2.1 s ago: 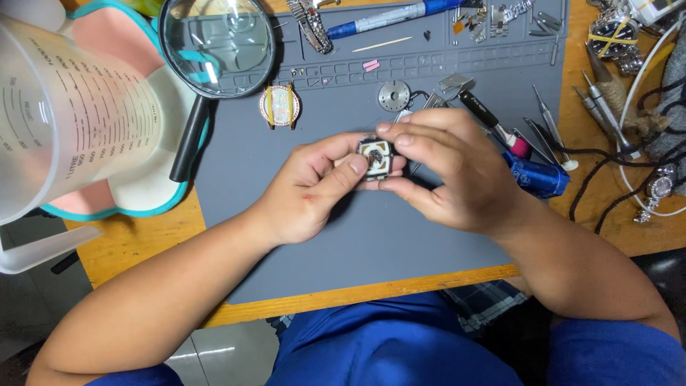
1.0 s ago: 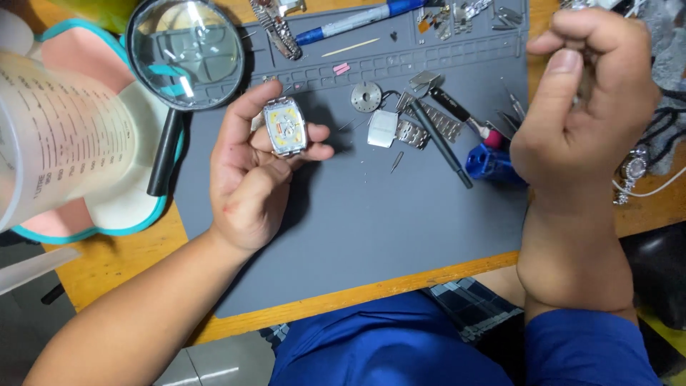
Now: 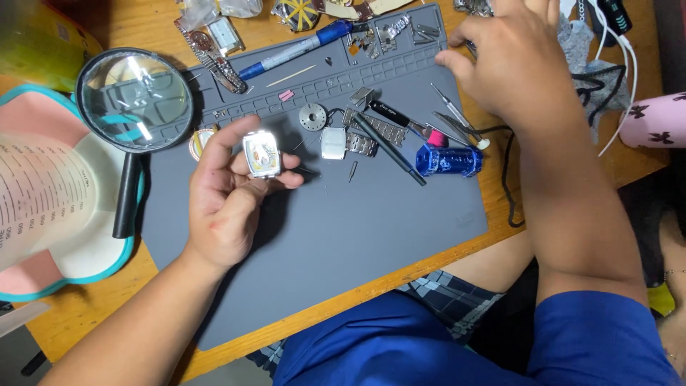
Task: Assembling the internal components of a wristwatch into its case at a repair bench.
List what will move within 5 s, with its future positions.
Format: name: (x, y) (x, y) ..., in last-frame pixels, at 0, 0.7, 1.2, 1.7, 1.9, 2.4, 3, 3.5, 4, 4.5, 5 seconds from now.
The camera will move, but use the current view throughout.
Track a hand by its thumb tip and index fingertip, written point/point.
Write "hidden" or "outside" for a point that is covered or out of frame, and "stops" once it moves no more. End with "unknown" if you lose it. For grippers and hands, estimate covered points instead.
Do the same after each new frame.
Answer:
rectangular steel watch case: (262, 153) (265, 155) (267, 155) (270, 155) (270, 155) (271, 154) (272, 155) (274, 156) (279, 159) (283, 166) (291, 170)
white plastic movement spacer: (262, 154) (264, 156) (267, 156) (269, 157) (269, 157) (270, 156) (272, 157) (274, 157) (283, 160) (291, 165) (298, 170)
small metal screwdriver bit: hidden hidden hidden hidden hidden hidden hidden hidden (317, 165) (306, 176) (309, 178)
left hand: (264, 179)/(255, 125) (267, 179)/(261, 127) (267, 176)/(262, 127) (270, 177)/(268, 127) (270, 174)/(268, 127) (271, 175)/(269, 128) (271, 175)/(272, 128) (271, 180)/(272, 128) (289, 184)/(272, 131) (294, 193)/(279, 137) (304, 198)/(286, 142)
right hand: (437, 53)/(455, 40) (423, 44)/(423, 35) (450, 19)/(449, 19) (488, 8)/outside (456, 30)/(409, 15) outside (457, 8)/(440, 7) (478, 3)/(460, 18) (327, 167)/(327, 156) (320, 173)/(316, 177) (319, 172)/(318, 176)

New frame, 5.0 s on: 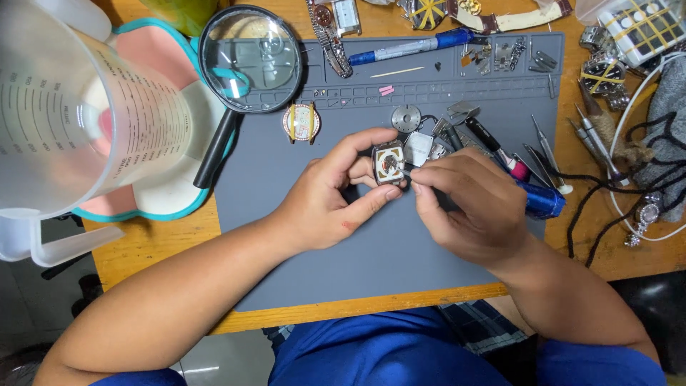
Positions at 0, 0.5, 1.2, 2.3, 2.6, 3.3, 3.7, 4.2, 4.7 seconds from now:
rectangular steel watch case: (389, 163) (389, 162) (391, 165) (345, 142) (340, 138) (336, 133) (341, 134) (344, 136) (327, 131)
white plastic movement spacer: (389, 164) (389, 163) (389, 165) (426, 172) (419, 174) (419, 180) (404, 226) stops
left hand: (393, 195)/(393, 134) (392, 191)/(392, 134) (393, 195)/(395, 137) (345, 154)/(342, 114) (340, 148)/(337, 109) (334, 144)/(331, 104) (341, 143)/(338, 106) (344, 144)/(344, 107) (299, 129)/(324, 99)
right hand: (418, 173)/(418, 177) (420, 171)/(418, 173) (418, 176)/(420, 169) (451, 155)/(438, 145) (423, 175)/(424, 154) (425, 172)/(432, 172) (415, 220)/(420, 223) (394, 195)/(402, 187) (396, 183)/(406, 189)

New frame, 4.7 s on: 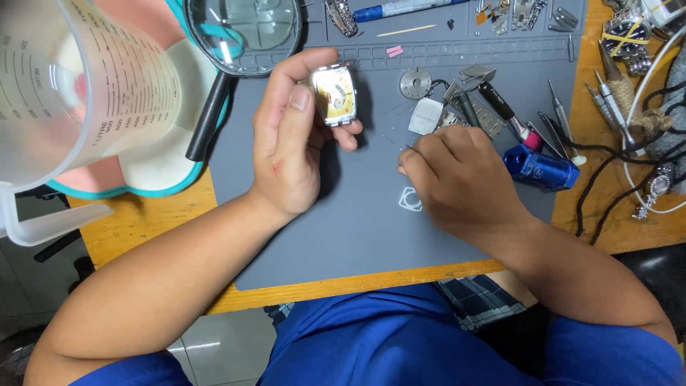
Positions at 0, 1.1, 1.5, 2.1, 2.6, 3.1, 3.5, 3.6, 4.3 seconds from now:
rectangular steel watch case: (334, 94) (321, 93) (324, 93) (329, 92) (350, 101) (369, 76) (379, 89) stops
small metal screwdriver bit: (407, 148) (365, 40) (391, 66) (432, 106) (468, 141) (425, 162) (432, 150) stops
steel link watch bracelet: (469, 109) (469, 109) (469, 109) (469, 109) (469, 109) (469, 109) (472, 115) (473, 116) (487, 87)
dark gray pen-shaped tool: (469, 110) (469, 110) (469, 110) (469, 110) (469, 110) (469, 110) (469, 110) (469, 110) (498, 182)
left hand: (304, 91)/(330, 58) (296, 85)/(322, 55) (301, 86)/(324, 55) (310, 86)/(328, 55) (343, 106)/(347, 65) (365, 83)/(361, 38) (375, 90)/(380, 59) (374, 91)/(380, 58) (382, 93)/(385, 59)
right hand: (406, 155)/(416, 162) (380, 48)/(394, 53) (371, 54)/(386, 55) (420, 61)/(401, 65) (479, 143)/(466, 130) (428, 154)/(425, 157) (466, 138)/(466, 109) (474, 131)/(470, 108) (465, 110)/(461, 88)

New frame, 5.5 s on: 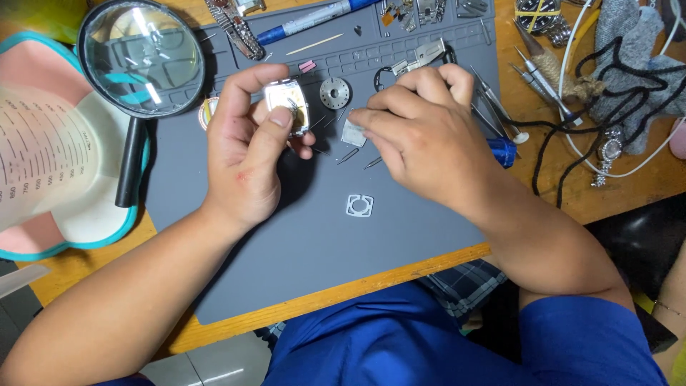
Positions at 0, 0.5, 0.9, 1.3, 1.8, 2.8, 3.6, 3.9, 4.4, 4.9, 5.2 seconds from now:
steel watch case back: (355, 131) (356, 124) (360, 121) (371, 117) stops
steel link watch bracelet: (420, 58) (420, 58) (420, 58) (420, 58) (418, 89) (412, 77) (390, 113) (377, 113) (395, 116) stops
left hand: (284, 110)/(282, 75) (284, 110)/(286, 76) (283, 110)/(284, 76) (281, 107)/(282, 74) (285, 109)/(283, 75) (286, 110)/(287, 76) (290, 112)/(290, 76) (285, 111)/(289, 77) (285, 111)/(289, 76) (228, 101)/(287, 75) (235, 100)/(289, 77)
right hand: (361, 122)/(351, 118) (347, 140)/(361, 121) (354, 137)/(366, 121) (492, 44)/(478, 13) (401, 129)/(418, 70) (434, 94)/(411, 65) (400, 86)/(393, 72) (380, 98)/(364, 87) (377, 90)/(379, 70) (360, 97)/(355, 67) (361, 96)/(358, 70)

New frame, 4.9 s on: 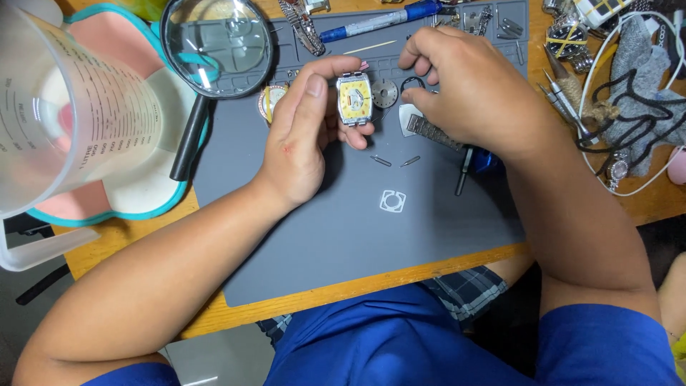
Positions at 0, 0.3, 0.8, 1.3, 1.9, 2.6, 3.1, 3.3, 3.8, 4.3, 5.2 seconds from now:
rectangular steel watch case: (355, 99) (355, 99) (360, 99) (373, 109) (410, 153) (400, 152) (400, 147) (400, 147) (397, 142) (399, 143) (336, 88)
black rubber gasket ring: (414, 88) (414, 89) (418, 89) (419, 46) stops
left hand: (316, 81)/(357, 67) (321, 82)/(360, 69) (357, 103)/(360, 68) (371, 119)/(382, 98) (394, 157)/(405, 122) (398, 158)/(410, 136) (399, 156)/(407, 133) (400, 156)/(407, 136) (397, 153)/(408, 130) (399, 152)/(409, 134) (344, 92)/(335, 83)
right hand: (408, 96)/(408, 69) (409, 96)/(409, 71) (413, 94)/(410, 65) (439, 88)/(440, 55) (429, 135)/(438, 148) (411, 152)/(430, 150) (420, 138)/(448, 118) (417, 135)/(443, 122) (417, 124)/(425, 126) (423, 128)/(432, 133) (388, 167)/(404, 151)

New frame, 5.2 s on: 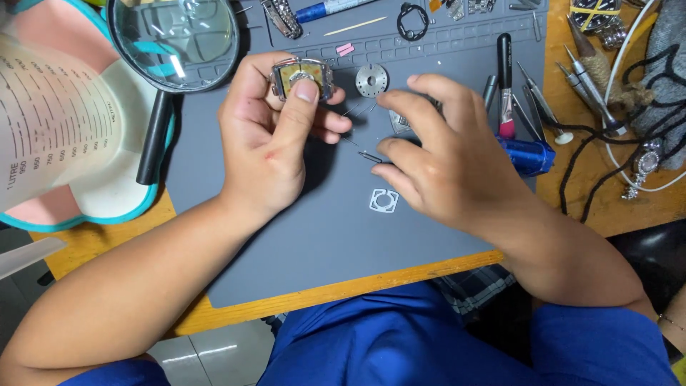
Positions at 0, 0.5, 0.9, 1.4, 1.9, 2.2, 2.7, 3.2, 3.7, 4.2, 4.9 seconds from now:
rectangular steel watch case: (303, 79) (338, 105) (368, 138) (366, 141) (368, 142) (370, 144) (376, 161) (377, 170) (377, 168) (370, 157) (367, 154)
small metal screwdriver bit: (371, 157) (395, 142) (395, 128) (387, 136) (389, 141) (389, 146) (406, 157) (406, 162) (403, 163) (392, 150) (387, 148)
left hand: (311, 85)/(303, 73) (344, 114)/(351, 89) (371, 146)/(380, 131) (375, 149)/(384, 131) (373, 150)/(385, 128) (372, 151)/(385, 131) (360, 150)/(395, 142) (343, 149)/(390, 142) (371, 167)/(392, 158) (373, 161)/(386, 159) (368, 143)/(379, 163)
right hand: (374, 164)/(392, 148) (405, 142)/(408, 148) (408, 131)/(412, 127) (404, 134)/(399, 132) (407, 141)/(399, 134) (411, 145)/(404, 142) (405, 163)/(423, 144) (409, 172)/(434, 151) (412, 172)/(423, 151) (399, 144)/(408, 141) (403, 145)/(396, 145)

